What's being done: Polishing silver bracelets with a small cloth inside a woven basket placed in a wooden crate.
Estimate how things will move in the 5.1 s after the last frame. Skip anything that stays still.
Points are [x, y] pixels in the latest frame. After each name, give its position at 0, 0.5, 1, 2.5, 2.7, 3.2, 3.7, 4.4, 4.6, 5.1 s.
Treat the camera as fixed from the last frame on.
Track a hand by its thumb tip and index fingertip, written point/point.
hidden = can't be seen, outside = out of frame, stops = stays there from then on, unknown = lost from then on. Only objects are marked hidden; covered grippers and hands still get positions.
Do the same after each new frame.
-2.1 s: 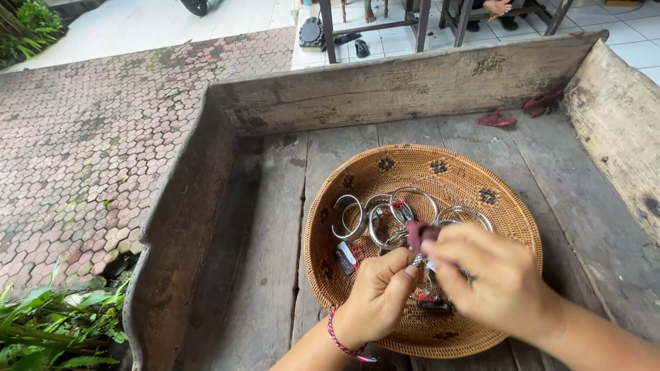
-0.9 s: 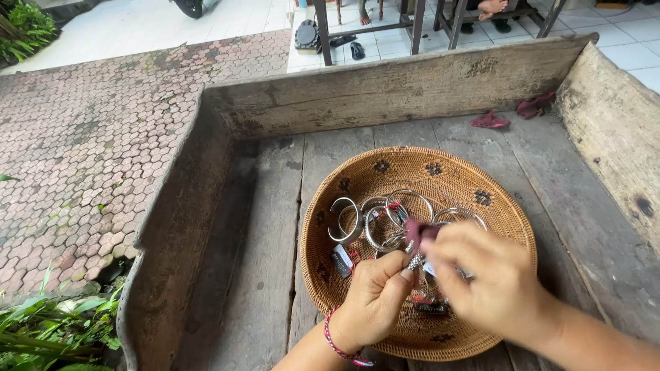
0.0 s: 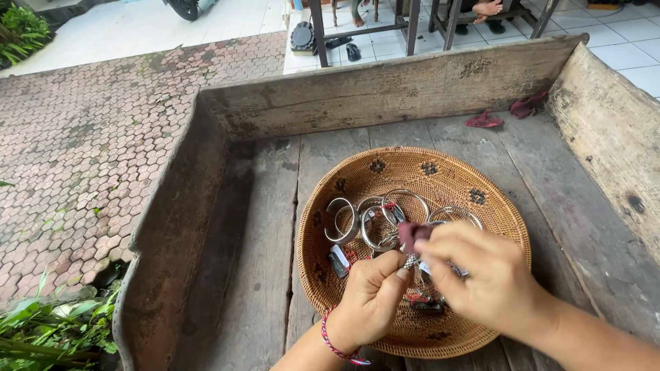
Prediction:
small maroon polishing cloth: [412, 235] [416, 233] [410, 249] [414, 234] [410, 248] [412, 237] [417, 231] [418, 230] [413, 238] [420, 228]
braided silver bracelet with tag: [411, 261] [413, 258] [421, 233] [411, 259] [423, 233] [411, 262] [412, 259] [416, 257] [412, 263] [420, 256]
right hand: [428, 256]/[420, 249] [428, 255]/[420, 247] [420, 275]/[415, 266] [427, 254]/[421, 247] [418, 279]/[410, 269] [426, 262]/[419, 252] [427, 256]/[421, 248] [433, 247]/[428, 241] [430, 257]/[423, 251] [435, 245]/[428, 238]

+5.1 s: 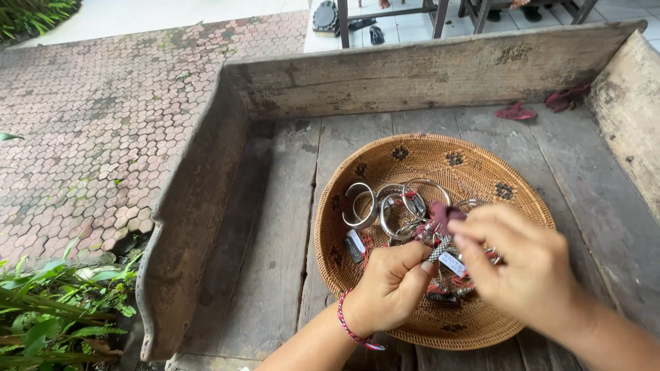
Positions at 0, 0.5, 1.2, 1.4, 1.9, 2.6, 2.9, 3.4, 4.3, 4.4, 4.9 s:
small maroon polishing cloth: [444, 217] [433, 241] [445, 240] [454, 219] [438, 241] [448, 218] [448, 227] [441, 216] [448, 212] [439, 236] [448, 214]
braided silver bracelet with tag: [440, 246] [446, 226] [440, 217] [446, 234] [444, 220] [441, 232] [441, 241] [438, 238] [441, 243] [449, 222] [442, 241]
left hand: [430, 264]/[418, 282] [428, 260]/[425, 279] [439, 272]/[428, 281] [441, 271]/[440, 273] [437, 266]/[431, 279] [425, 255]/[432, 274] [433, 254]/[439, 276] [432, 254]/[432, 273] [437, 262]/[434, 270] [437, 264]/[451, 249] [436, 263]/[437, 270]
right hand: [459, 236]/[452, 228] [442, 274]/[434, 261] [456, 269]/[443, 259] [471, 239]/[460, 231] [449, 270]/[440, 261] [466, 216]/[457, 208] [463, 229]/[454, 223] [463, 227]/[457, 218] [459, 236]/[452, 226] [443, 261]/[434, 249] [463, 231]/[454, 219]

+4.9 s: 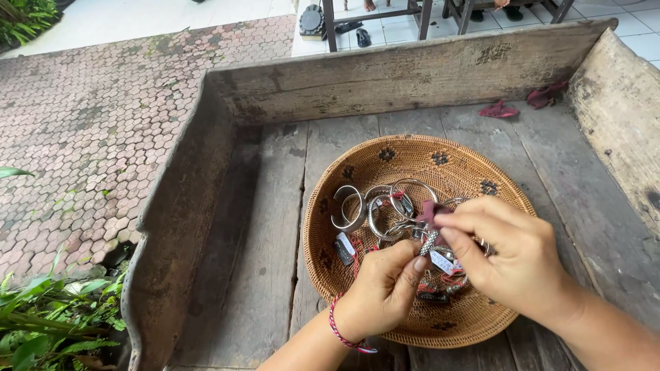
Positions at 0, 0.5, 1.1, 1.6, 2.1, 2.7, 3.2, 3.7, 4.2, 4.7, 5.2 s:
small maroon polishing cloth: [433, 213] [431, 222] [436, 209] [427, 228] [427, 226] [434, 219] [426, 234] [436, 212] [428, 233] [429, 220] [427, 229]
braided silver bracelet with tag: [429, 241] [426, 248] [431, 239] [423, 254] [424, 251] [428, 248] [424, 259] [436, 240] [419, 226] [424, 246] [422, 253]
left hand: [423, 263]/[425, 270] [424, 263]/[425, 269] [424, 263]/[421, 273] [424, 265]/[423, 274] [422, 264]/[436, 252] [425, 265]/[426, 274] [424, 265]/[430, 270] [426, 265]/[426, 262] [422, 261]/[421, 265] [421, 261]/[426, 269] [422, 263]/[427, 282]
right hand: [448, 230]/[439, 219] [440, 247]/[429, 238] [452, 223]/[445, 214] [436, 256]/[426, 246] [441, 250]/[428, 241] [444, 243]/[436, 233] [437, 261]/[429, 250] [452, 223]/[448, 213] [437, 256]/[424, 249] [444, 240]/[435, 232] [444, 257]/[430, 247]

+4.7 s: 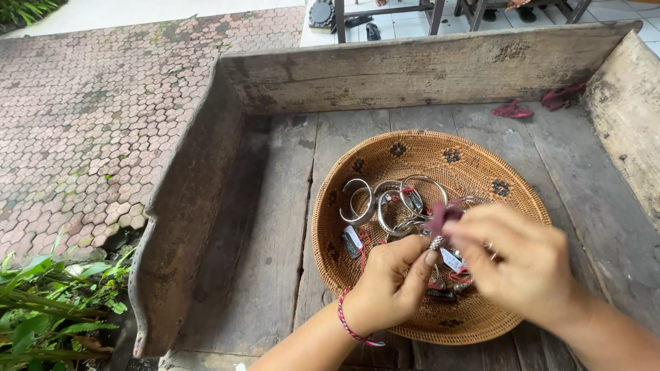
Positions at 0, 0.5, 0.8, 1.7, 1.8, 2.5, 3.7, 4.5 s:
braided silver bracelet with tag: [436, 242] [434, 249] [447, 232] [429, 253] [441, 240] [432, 240] [433, 245] [438, 241]
left hand: [433, 257]/[436, 266] [433, 259]/[437, 278] [429, 261]/[435, 279] [435, 256]/[439, 268] [435, 260]/[442, 265] [440, 262]/[453, 256] [433, 257]/[432, 271] [432, 256]/[429, 272]
right hand: [457, 237]/[448, 228] [457, 254]/[443, 243] [475, 209]/[467, 202] [450, 255]/[444, 245] [468, 229]/[463, 221] [463, 244]/[451, 239] [458, 242]/[445, 232] [463, 228]/[453, 221]

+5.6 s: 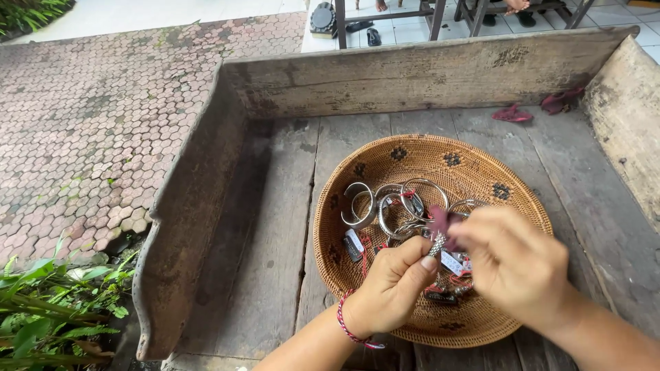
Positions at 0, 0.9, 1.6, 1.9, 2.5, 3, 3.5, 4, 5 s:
small maroon polishing cloth: [443, 224] [478, 219] [440, 239] [435, 253] [430, 243] [435, 226] [455, 215] [445, 230] [446, 238]
braided silver bracelet with tag: [437, 244] [447, 233] [440, 224] [439, 227] [442, 227] [425, 237] [437, 235] [441, 244] [442, 248]
left hand: [431, 259]/[430, 274] [430, 255]/[444, 258] [435, 264]/[437, 264] [430, 253]/[441, 258] [424, 245]/[429, 264] [416, 237]/[423, 254] [413, 238]/[418, 254] [422, 252]/[429, 249] [432, 254]/[436, 253]
right hand: [468, 232]/[454, 230] [499, 205]/[494, 197] [465, 239]/[460, 229] [462, 265]/[454, 257] [444, 247]/[432, 232] [443, 240]/[435, 218] [471, 217]/[440, 218] [456, 228]/[456, 244] [455, 232]/[466, 255]

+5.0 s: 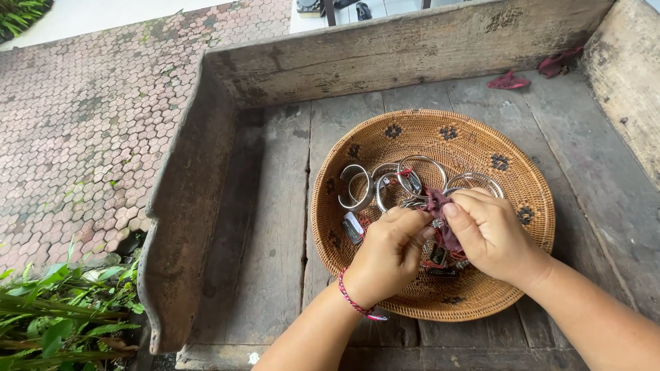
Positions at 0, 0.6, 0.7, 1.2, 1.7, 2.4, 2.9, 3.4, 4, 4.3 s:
left hand: [427, 231]/[431, 229] [427, 229]/[421, 242] [428, 232]/[428, 237] [431, 234]/[426, 245] [433, 234]/[426, 242] [432, 234]/[421, 247] [432, 231]/[417, 247] [430, 234]/[425, 245] [433, 234]/[432, 237] [433, 235]/[434, 236]
right hand: [449, 207]/[461, 229] [446, 224]/[436, 209] [446, 221]/[444, 213] [447, 222]/[444, 218] [453, 213]/[453, 217] [446, 229]/[436, 213] [442, 227]/[439, 218] [454, 215]/[454, 220] [459, 224]/[444, 210] [459, 213]/[458, 219]

